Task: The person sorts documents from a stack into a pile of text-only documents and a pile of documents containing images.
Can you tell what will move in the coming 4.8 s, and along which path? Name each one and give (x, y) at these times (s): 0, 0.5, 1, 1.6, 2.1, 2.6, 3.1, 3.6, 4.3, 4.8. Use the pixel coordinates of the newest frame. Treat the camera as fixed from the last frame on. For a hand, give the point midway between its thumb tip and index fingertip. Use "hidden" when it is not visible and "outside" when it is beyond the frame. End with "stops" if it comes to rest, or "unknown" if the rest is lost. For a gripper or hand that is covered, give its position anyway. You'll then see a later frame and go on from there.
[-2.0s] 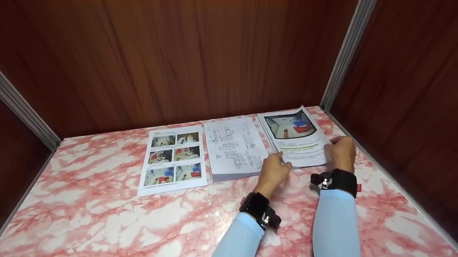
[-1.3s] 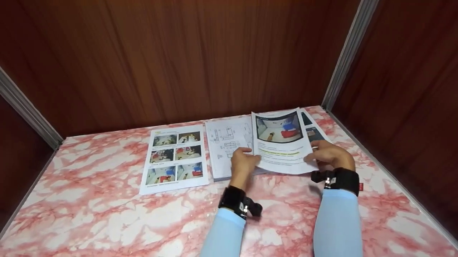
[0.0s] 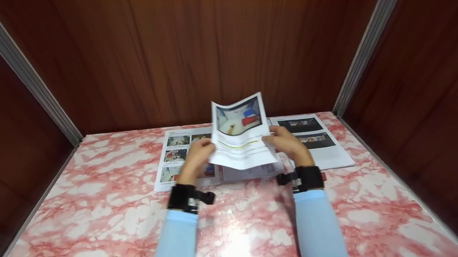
sheet with one photo and yellow-highlighted text: (240, 133) (196, 136) (189, 146) (189, 155) stops
left hand: (219, 143) (170, 147) (163, 156) (164, 164) (164, 168) (161, 171) stops
right hand: (265, 134) (226, 144) (220, 154) (220, 159) (221, 161) (222, 163) (224, 165) (224, 166) (223, 167) (221, 169)

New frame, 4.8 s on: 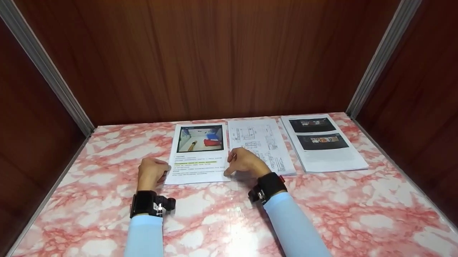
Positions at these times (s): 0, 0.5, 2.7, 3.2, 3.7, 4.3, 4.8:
sheet with two dark screenshots: (323, 142) (323, 142) hidden (321, 141) (318, 144) (303, 147) (296, 141)
left hand: (171, 165) (172, 165) (312, 161) (310, 159) (303, 154) (281, 157) (274, 154)

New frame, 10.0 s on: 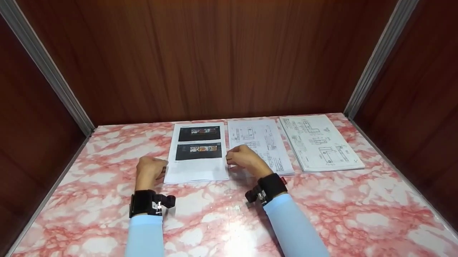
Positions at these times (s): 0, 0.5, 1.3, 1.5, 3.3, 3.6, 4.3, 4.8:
left hand: (170, 161) (170, 161) (171, 161) (171, 161) (297, 154) (300, 155) (292, 152) (288, 155)
right hand: (231, 154) (231, 153) (230, 153) (230, 153) (343, 157) (347, 155) (348, 154) (340, 153)

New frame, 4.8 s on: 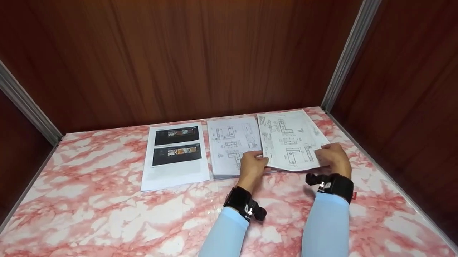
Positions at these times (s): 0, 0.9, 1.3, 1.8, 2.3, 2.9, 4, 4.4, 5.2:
off-white technical drawing sheet: (292, 140) (258, 131) (247, 130) (237, 134) (239, 141) (240, 146) stops
left hand: (268, 153) (233, 144) (221, 140) (213, 145) (216, 153) (216, 156) (211, 156) (212, 151) (283, 156)
right hand: (318, 148) (286, 140) (274, 139) (266, 141) (268, 145) (270, 149) (273, 147) (287, 140) (328, 147)

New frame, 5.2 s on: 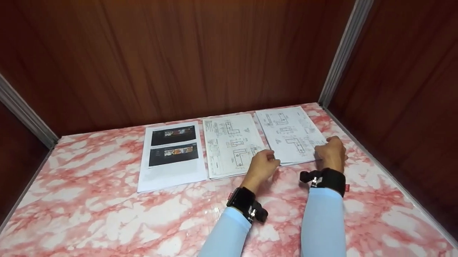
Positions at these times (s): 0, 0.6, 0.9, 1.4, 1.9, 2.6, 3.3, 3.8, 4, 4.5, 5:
white technical drawing sheet: (291, 133) (289, 135) (288, 135) (285, 137) (281, 121) (245, 120) (233, 135) (234, 141) stops
left hand: (280, 154) (274, 150) (272, 149) (267, 149) (259, 139) (223, 133) (214, 148) (214, 152) (215, 154) stops
right hand: (325, 143) (325, 138) (319, 142) (316, 146) (314, 133) (277, 133) (265, 142) (266, 144) (266, 145) (267, 148) (270, 148)

